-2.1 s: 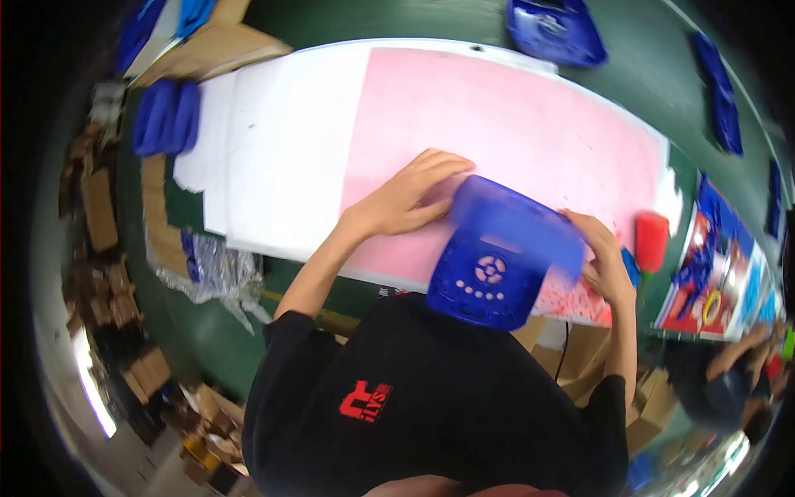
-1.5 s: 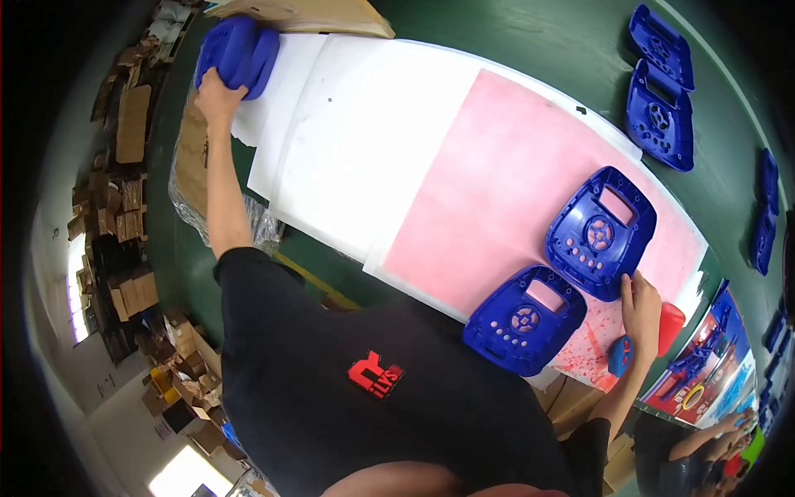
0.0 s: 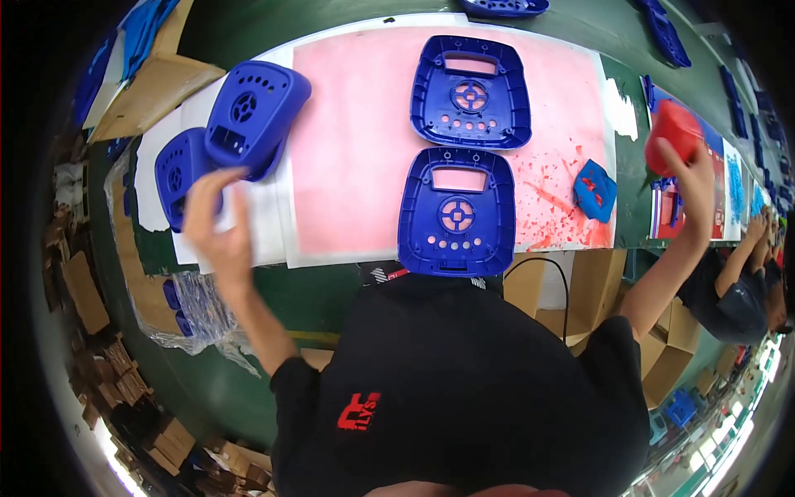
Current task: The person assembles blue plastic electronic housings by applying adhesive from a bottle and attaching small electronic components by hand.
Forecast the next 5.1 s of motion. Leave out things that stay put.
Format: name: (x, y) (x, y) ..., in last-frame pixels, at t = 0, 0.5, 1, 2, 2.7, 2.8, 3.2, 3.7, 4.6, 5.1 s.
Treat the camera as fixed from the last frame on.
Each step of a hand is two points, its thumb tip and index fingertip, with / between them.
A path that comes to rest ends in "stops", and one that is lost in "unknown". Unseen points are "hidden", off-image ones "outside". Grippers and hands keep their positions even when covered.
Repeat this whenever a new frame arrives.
red glue bottle with green nozzle: (672, 139) (566, 27) (546, 32) (573, 50) (742, 172) (751, 220) (560, 174) (535, 171) (558, 191) (561, 190)
left hand: (240, 176)/(236, 166) (432, 49)/(438, 36) (439, 56)/(443, 43) (440, 55)/(444, 43) (437, 41)/(437, 36) (433, 31)/(433, 29) (419, 143)/(430, 117) (423, 158)/(438, 133) (419, 159)/(436, 135) (413, 161)/(432, 135)
right hand: (660, 142)/(671, 125) (642, 42)/outside (601, 29)/(557, 4) (632, 56)/(583, 22) (749, 172)/(752, 161) (761, 224)/(765, 210) (617, 180)/(595, 145) (597, 167)/(555, 141) (613, 195)/(577, 166) (616, 195)/(581, 165)

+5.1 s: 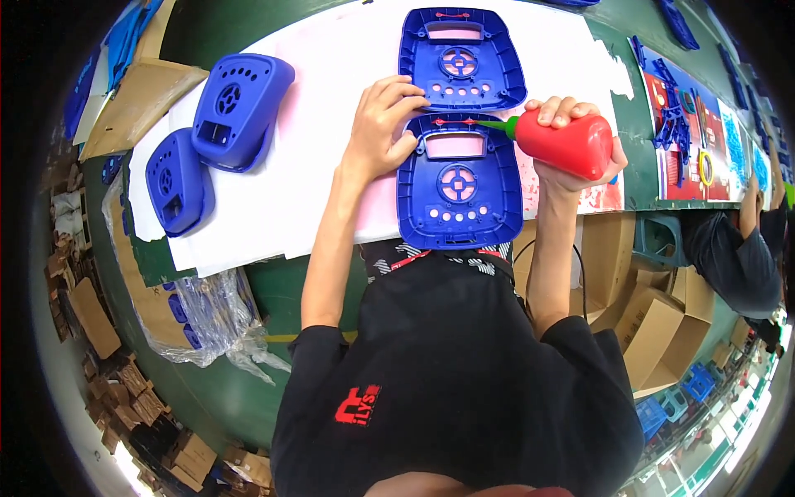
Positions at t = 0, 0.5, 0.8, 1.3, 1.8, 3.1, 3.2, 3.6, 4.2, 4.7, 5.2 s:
red glue bottle with green nozzle: (562, 142) (553, 102) (664, 80) (583, 72) (577, 76) (603, 81) stops
small blue handle cover: hidden hidden hidden hidden hidden hidden hidden hidden hidden (637, 99) (447, 110)
left hand: (406, 134)/(422, 106) (396, 135)/(416, 105) (404, 131)/(421, 102) (397, 136)/(415, 108) (395, 137)/(411, 108) (435, 22)/(437, 4) (434, 28)/(436, 12) (432, 29)/(436, 16) (389, 25)/(407, 12) (447, 104)/(454, 78) (427, 124)/(432, 97)
right hand: (619, 144)/(578, 114) (606, 130)/(575, 85) (691, 111)/(657, 53) (584, 65)/(590, 60) (587, 71)/(608, 66) (469, 19)/(463, 3) (467, 27)/(462, 11) (464, 28)/(459, 16) (627, 65)/(628, 51) (631, 104)/(643, 92) (460, 120)/(454, 86)

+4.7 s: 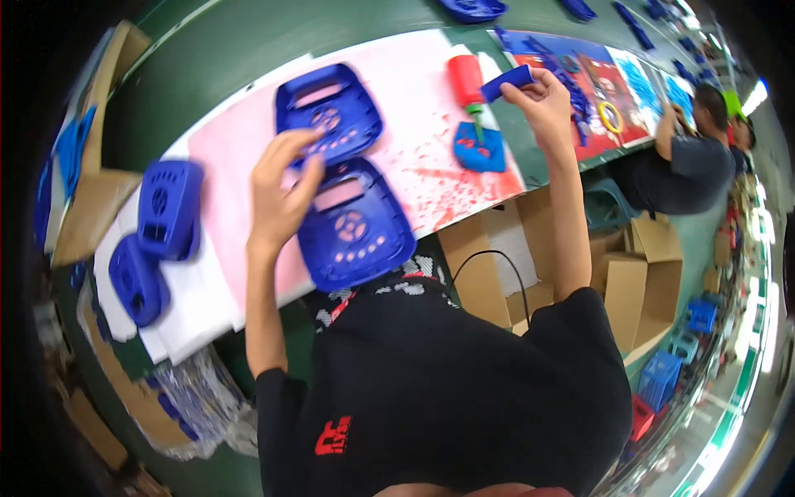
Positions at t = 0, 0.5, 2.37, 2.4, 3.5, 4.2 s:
blue plastic housing shell: (353, 225) (353, 225) (355, 227) (353, 227) (306, 18) (306, 18)
blue plastic housing shell: (169, 207) (169, 207) (169, 207) (169, 207) (169, 207) (172, 190)
small blue handle cover: (507, 83) (323, 162) (332, 180) (332, 180) (332, 180) hidden
left hand: (318, 158)/(318, 134) (314, 179)/(310, 155) (327, 278)/(304, 233) (340, 291)/(319, 246) (243, 60)/(237, 48) (194, 249)/(172, 240)
right hand: (503, 91)/(513, 74) (339, 167)/(325, 139) (414, 249)/(393, 215) (420, 257)/(399, 224) (324, 53)/(314, 36) (210, 237)/(180, 223)

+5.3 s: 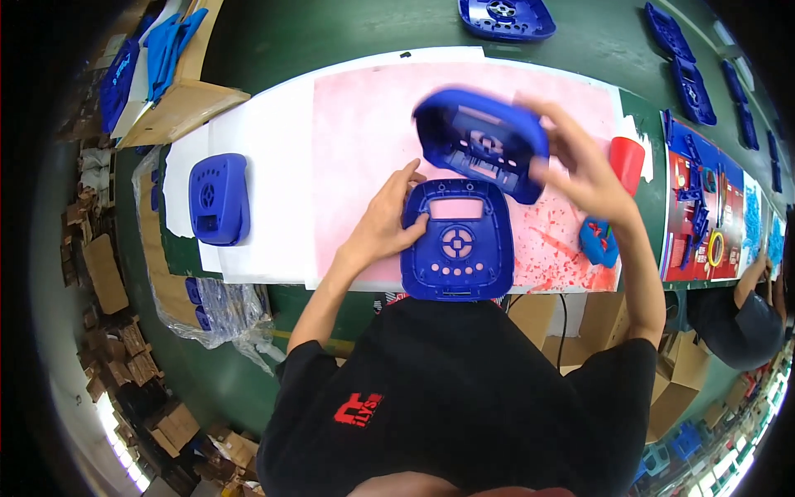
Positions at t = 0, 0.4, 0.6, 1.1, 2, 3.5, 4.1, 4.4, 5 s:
blue plastic housing shell: (482, 143) (469, 130) (460, 132) (463, 133) (464, 133) (466, 132) (460, 124) (458, 136) (458, 136)
red glue bottle with green nozzle: (625, 165) (625, 165) (625, 165) (671, 155) (533, 77) (603, 100) (540, 217) (530, 215) (549, 231)
left hand: (423, 218)/(419, 158) (428, 228)/(419, 171) (387, 199)/(374, 151) (419, 84)/(427, 60) (433, 88)/(440, 60) (428, 83)/(436, 59) (409, 59)/(406, 30) (422, 176)/(435, 154) (424, 192)/(438, 177)
right hand: (534, 168)/(515, 113) (500, 86)/(499, 71) (546, 79)/(581, 73) (667, 146)/(668, 158) (531, 69)/(543, 61) (617, 96)/(602, 82) (531, 219)/(551, 195) (518, 214)/(539, 196) (535, 225)/(562, 208)

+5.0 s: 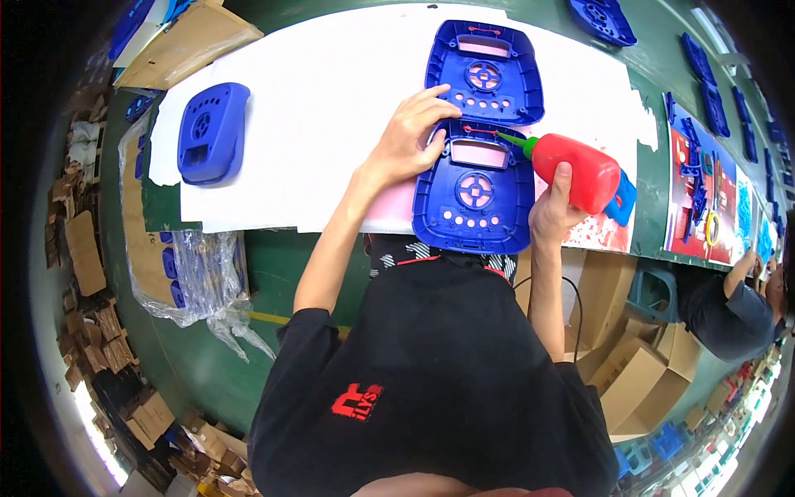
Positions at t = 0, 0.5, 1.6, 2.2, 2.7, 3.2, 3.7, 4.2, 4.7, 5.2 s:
blue plastic housing shell: (475, 189) (475, 190) (466, 194) (473, 193) (482, 193) (479, 192) (476, 187) (478, 187) (479, 187) (499, 195)
red glue bottle with green nozzle: (574, 171) (567, 159) (641, 155) stops
small blue handle cover: hidden hidden hidden (556, 21) (465, 28) (462, 31) (462, 31) (464, 30) (464, 34) (480, 36)
left hand: (440, 133)/(457, 117) (430, 131)/(451, 115) (406, 155)/(417, 111) (423, 161)/(420, 141) (439, 157)/(438, 140) (442, 158)/(439, 141) (443, 153)/(440, 115) (443, 159)/(453, 124) (446, 160)/(456, 125) (440, 156)/(448, 122)
right hand: (560, 163)/(583, 154) (568, 153)/(581, 145) (667, 106)/(667, 103) (563, 41)/(556, 19) (481, 38)/(466, 20) (480, 39)/(468, 25) (481, 42)/(467, 25) (484, 41)/(470, 26) (492, 48)/(467, 24) (680, 126)/(675, 100)

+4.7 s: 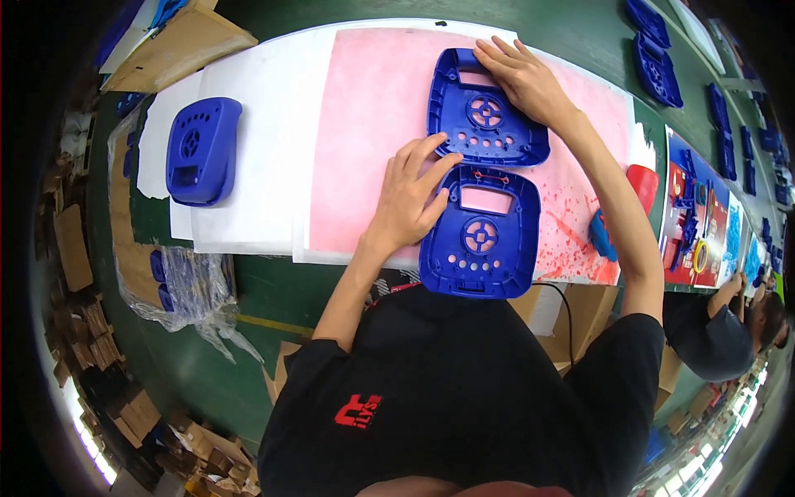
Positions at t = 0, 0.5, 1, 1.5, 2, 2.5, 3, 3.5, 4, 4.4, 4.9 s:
blue plastic housing shell: (487, 111) (487, 108) (487, 108) (487, 108) (487, 108) (487, 108) (487, 108) (487, 45) outside outside outside
blue plastic housing shell: (479, 234) (490, 237) (482, 241) (480, 239) (482, 237) (477, 238) (473, 237) (482, 156) outside outside outside
stack of blue housing shells: (202, 150) (202, 150) (202, 150) (202, 150) (202, 150) (202, 150) (202, 150) (202, 150) (202, 150) (214, 141) (252, 135)
small blue handle cover: (472, 58) (488, 63) (488, 63) (488, 63) (488, 63) (488, 63) (488, 63) (488, 63) hidden hidden hidden
small blue handle cover: hidden hidden (685, 154) (482, 140) (480, 145) (480, 155) (474, 141) (474, 141) hidden hidden hidden
left hand: (445, 195)/(458, 159) (440, 190)/(449, 155) (445, 192)/(451, 150) (474, 182)/(481, 157) (466, 176)/(476, 161) (467, 181)/(476, 170) (421, 231)/(431, 192) (416, 221)/(430, 188) outside (183, 160)/(172, 154) (220, 162)/(220, 153)
right hand: (498, 72)/(475, 46) (678, 157)/(676, 132) (676, 167)/(677, 159) (505, 182)/(495, 148) (507, 190)/(491, 156) (503, 193)/(489, 157) (499, 295)/(496, 254) (521, 236)/(512, 220) (508, 25)/(500, 2) (400, 198)/(366, 162) (300, 106)/(258, 95)

